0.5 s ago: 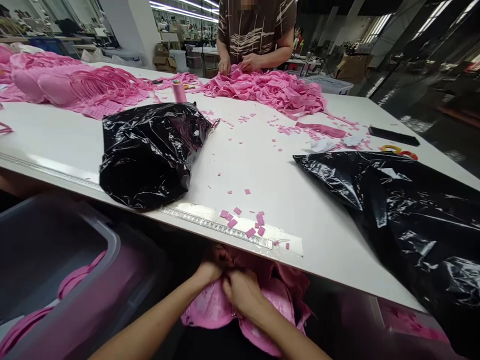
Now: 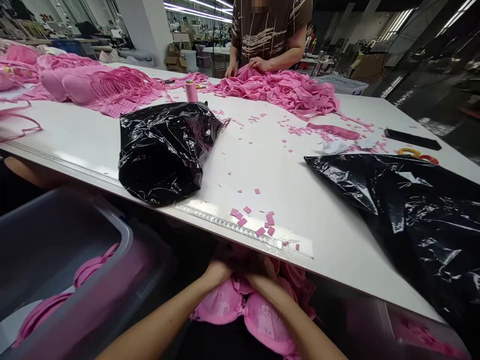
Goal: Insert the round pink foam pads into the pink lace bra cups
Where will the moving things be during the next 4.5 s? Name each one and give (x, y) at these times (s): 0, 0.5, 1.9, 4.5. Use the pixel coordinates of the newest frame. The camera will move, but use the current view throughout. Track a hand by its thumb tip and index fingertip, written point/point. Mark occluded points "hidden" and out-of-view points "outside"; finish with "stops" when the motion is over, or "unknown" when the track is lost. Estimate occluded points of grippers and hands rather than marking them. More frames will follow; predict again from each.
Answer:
left hand: (242, 265)/(238, 270) (236, 259)/(238, 257) (243, 257)/(239, 258) (244, 262)/(240, 261)
right hand: (241, 258)/(239, 263) (241, 260)/(236, 254) (246, 270)/(239, 267) (254, 272)/(249, 268)

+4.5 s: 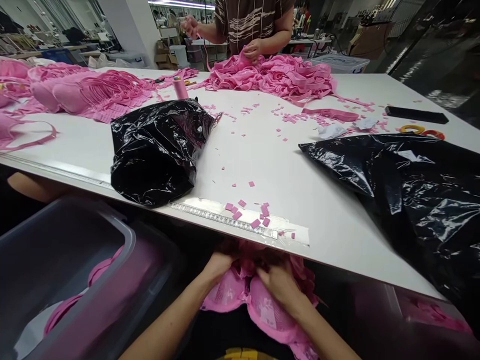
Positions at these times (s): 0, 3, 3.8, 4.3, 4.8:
left hand: (244, 254)/(240, 254) (255, 248)/(248, 235) (254, 261)/(250, 267) (252, 261)/(246, 269) (258, 263)/(256, 259)

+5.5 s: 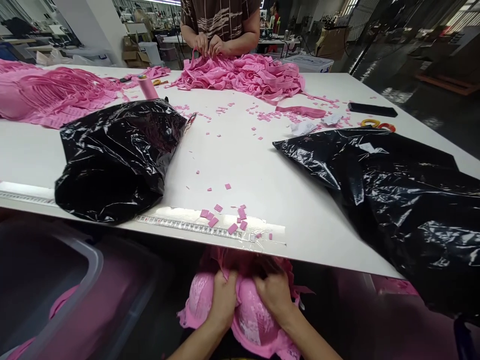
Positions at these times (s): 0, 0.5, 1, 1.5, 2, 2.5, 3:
left hand: (239, 265)/(242, 265) (245, 266)/(247, 259) (238, 267)/(240, 268) (235, 274)/(236, 272) (235, 269)/(234, 271) (235, 267)/(237, 269) (234, 268)/(239, 269)
right hand: (259, 268)/(251, 258) (251, 274)/(244, 281) (248, 271)/(243, 275) (245, 272)/(242, 275) (243, 267)/(239, 267) unknown

